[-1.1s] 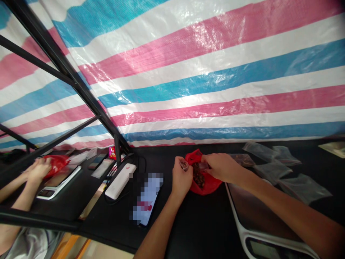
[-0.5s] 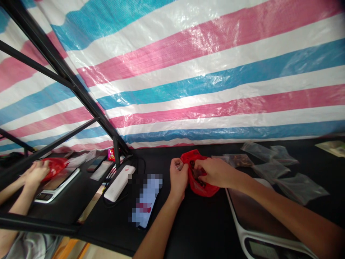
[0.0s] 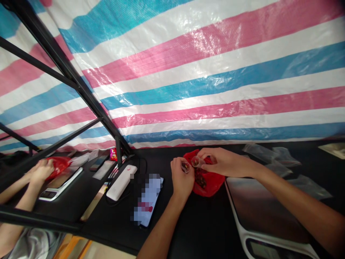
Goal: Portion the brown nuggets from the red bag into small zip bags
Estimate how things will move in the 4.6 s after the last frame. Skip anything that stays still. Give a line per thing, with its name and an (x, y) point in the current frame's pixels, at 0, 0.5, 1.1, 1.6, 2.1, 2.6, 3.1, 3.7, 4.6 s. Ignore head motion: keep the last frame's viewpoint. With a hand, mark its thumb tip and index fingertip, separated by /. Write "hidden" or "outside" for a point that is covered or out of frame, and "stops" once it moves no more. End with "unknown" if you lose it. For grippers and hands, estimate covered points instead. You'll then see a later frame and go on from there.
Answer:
small clear zip bag of brown nuggets: (185, 168) (188, 170) (190, 169) (185, 167) (184, 167) (199, 166) (258, 191) (252, 192) (241, 181)
small clear plastic scoop cup: (198, 161) (194, 164) (194, 163) (198, 153) (199, 156) (201, 160) (203, 165) stops
left hand: (188, 167)/(188, 165) (194, 169)/(193, 165) (195, 168)/(194, 165) (189, 165)/(187, 163) (192, 168)/(184, 157) (210, 177)/(193, 154) (205, 173)/(205, 162) (212, 181)/(211, 170) (186, 165)/(188, 162)
right hand: (202, 167)/(198, 164) (198, 165)/(192, 163) (199, 164)/(191, 161) (201, 158)/(196, 153) (192, 177)/(191, 175) (212, 161)/(210, 162) (245, 182)/(246, 186) (237, 169)/(230, 166) (237, 188)/(227, 172)

